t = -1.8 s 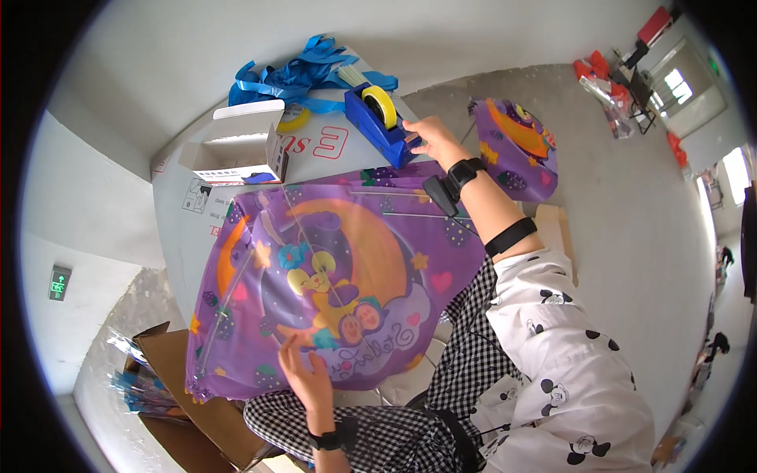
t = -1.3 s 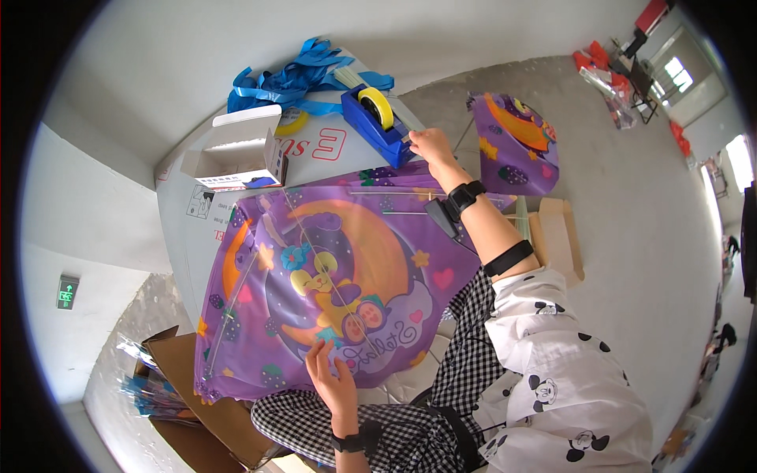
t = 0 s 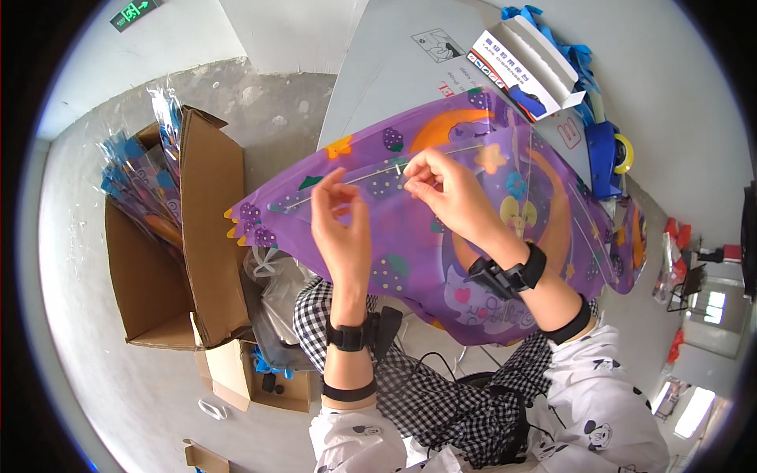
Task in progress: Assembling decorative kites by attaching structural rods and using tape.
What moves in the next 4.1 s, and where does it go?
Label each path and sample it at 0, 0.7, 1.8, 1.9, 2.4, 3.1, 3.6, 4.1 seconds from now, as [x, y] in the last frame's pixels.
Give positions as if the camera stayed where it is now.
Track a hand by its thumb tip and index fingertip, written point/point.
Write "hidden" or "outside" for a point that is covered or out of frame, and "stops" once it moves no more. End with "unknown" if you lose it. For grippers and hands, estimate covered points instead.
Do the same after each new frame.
piece of clear tape: [401, 175] [360, 193] [358, 184] [359, 184] [362, 180] [362, 184] hidden hidden
left hand: [364, 198]/[351, 174] [355, 203]/[351, 179] [358, 205]/[353, 172] [358, 205]/[353, 171] [362, 199]/[361, 172] [360, 199]/[360, 170] [360, 204]/[354, 171] [375, 192]/[342, 159]
right hand: [408, 187]/[410, 177] [383, 186]/[400, 184] [382, 170]/[375, 174] [381, 170]/[376, 173] [376, 163]/[378, 167] [391, 179]/[396, 186] [518, 305]/[520, 302] [547, 341]/[548, 338]

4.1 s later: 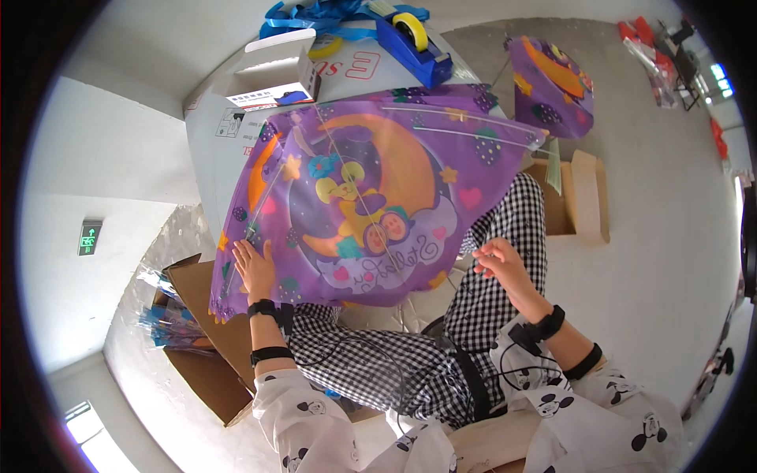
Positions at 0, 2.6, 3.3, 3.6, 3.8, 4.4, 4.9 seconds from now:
purple cartoon kite with rods: [355, 203] [149, 273] [137, 327] [116, 360] [118, 371] [310, 227] [322, 210]
thin white rod: [483, 137] [348, 230] [390, 172] [391, 188] [398, 185] [455, 117] [465, 108]
left hand: [268, 243]/[239, 240] [69, 330]/[67, 289] unknown
right hand: [480, 257]/[483, 252] [379, 219]/[376, 213] [461, 196]/[468, 195] [467, 212]/[474, 209] [470, 213]/[475, 210] [459, 162]/[465, 155] [449, 146]/[458, 145]

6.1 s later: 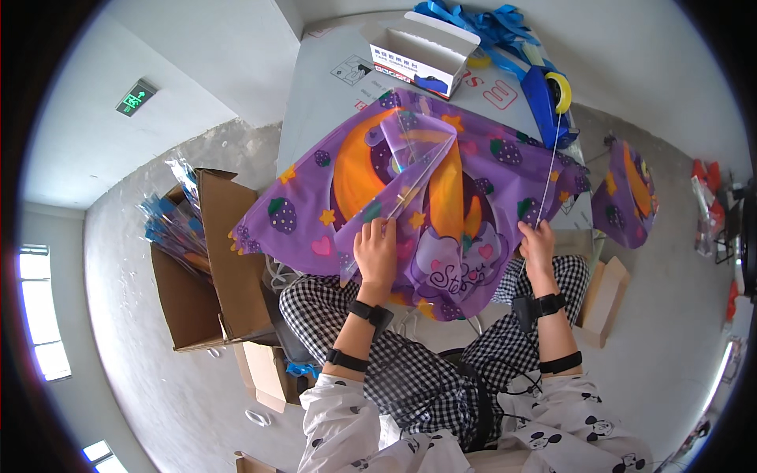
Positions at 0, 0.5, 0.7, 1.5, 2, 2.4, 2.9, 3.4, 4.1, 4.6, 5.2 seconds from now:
purple cartoon kite with rods: [438, 207] [432, 203] [433, 193] [404, 200] [412, 198] [411, 196] [415, 194] stops
thin white rod: [551, 169] [580, 170] [595, 180] [565, 186] [557, 184] [568, 190] [586, 175] [604, 158] [520, 126] [529, 131] [541, 139]
left hand: [388, 233]/[391, 221] [334, 204]/[339, 191] [267, 182]/[273, 172] [261, 199]/[260, 190] [387, 240]/[374, 206] [393, 243]/[381, 207] [413, 250]/[405, 213] [430, 242]/[425, 204] [436, 337]/[442, 321] [446, 302]/[452, 294] [506, 220]/[506, 199]
right hand: [521, 223]/[533, 229] [537, 218]/[543, 224] [545, 222]/[549, 223] [524, 232]/[527, 226] [518, 230]/[520, 229] [525, 228]/[532, 227] [548, 196]/[554, 192] [576, 194]/[586, 194] [535, 169]/[531, 153] [523, 135]/[526, 123] [625, 237]/[629, 241]

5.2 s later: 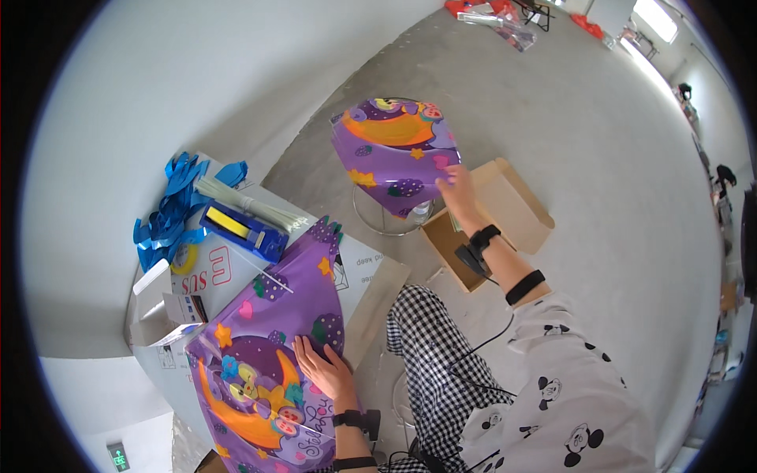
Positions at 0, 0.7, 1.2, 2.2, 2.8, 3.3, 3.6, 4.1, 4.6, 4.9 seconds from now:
right hand: [438, 181]/[446, 176] [456, 169]/[459, 173] [456, 164]/[457, 169] [424, 212]/[427, 215] [430, 209]/[432, 213] [416, 218]/[424, 221] [420, 210]/[426, 214] [429, 216]/[432, 218] [429, 210]/[432, 211] [437, 165]/[441, 166]

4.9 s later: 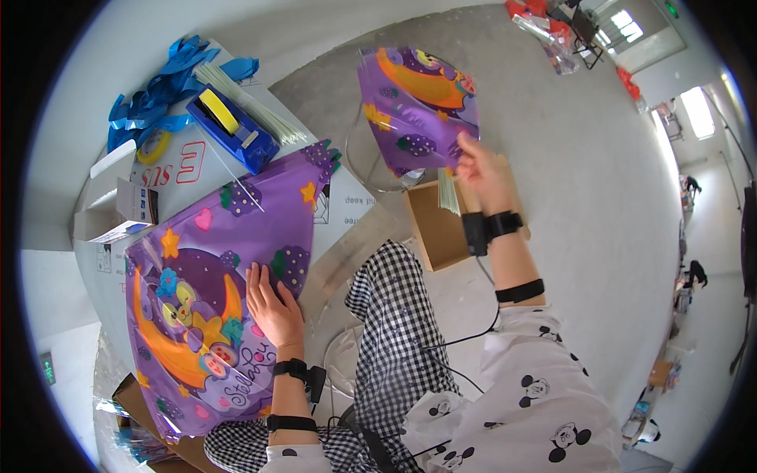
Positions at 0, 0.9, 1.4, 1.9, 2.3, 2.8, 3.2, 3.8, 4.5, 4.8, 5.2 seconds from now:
purple cartoon kite sheet: [420, 109] [431, 218] [182, 450] [209, 465] [227, 462] [228, 471] [212, 468] outside outside stops
left hand: [277, 284]/[264, 267] [334, 398]/[280, 402] outside outside outside outside outside outside outside stops
right hand: [464, 133]/[466, 135] [435, 363]/[430, 350] outside outside outside outside outside outside outside stops

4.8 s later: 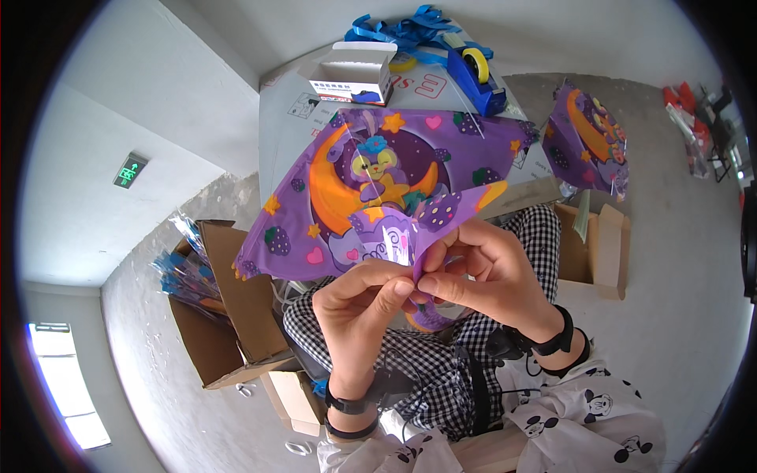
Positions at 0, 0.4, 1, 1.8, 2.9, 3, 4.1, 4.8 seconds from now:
purple cartoon kite sheet: [410, 239] [410, 241] [412, 243] [415, 243] [420, 239] [420, 239] [424, 244] [413, 262]
left hand: [405, 280]/[409, 274] [405, 281]/[409, 273] [413, 293]/[411, 282] [409, 289]/[413, 282] [428, 292]/[416, 268] [430, 293]/[417, 269] [427, 299]/[411, 280] [414, 291]/[405, 293]
right hand: [425, 283]/[433, 266] [425, 286]/[432, 270] [428, 294]/[434, 277] [432, 294]/[435, 276] [434, 290]/[438, 267] [434, 287]/[439, 266] [434, 295]/[430, 279] [438, 265]/[430, 223]

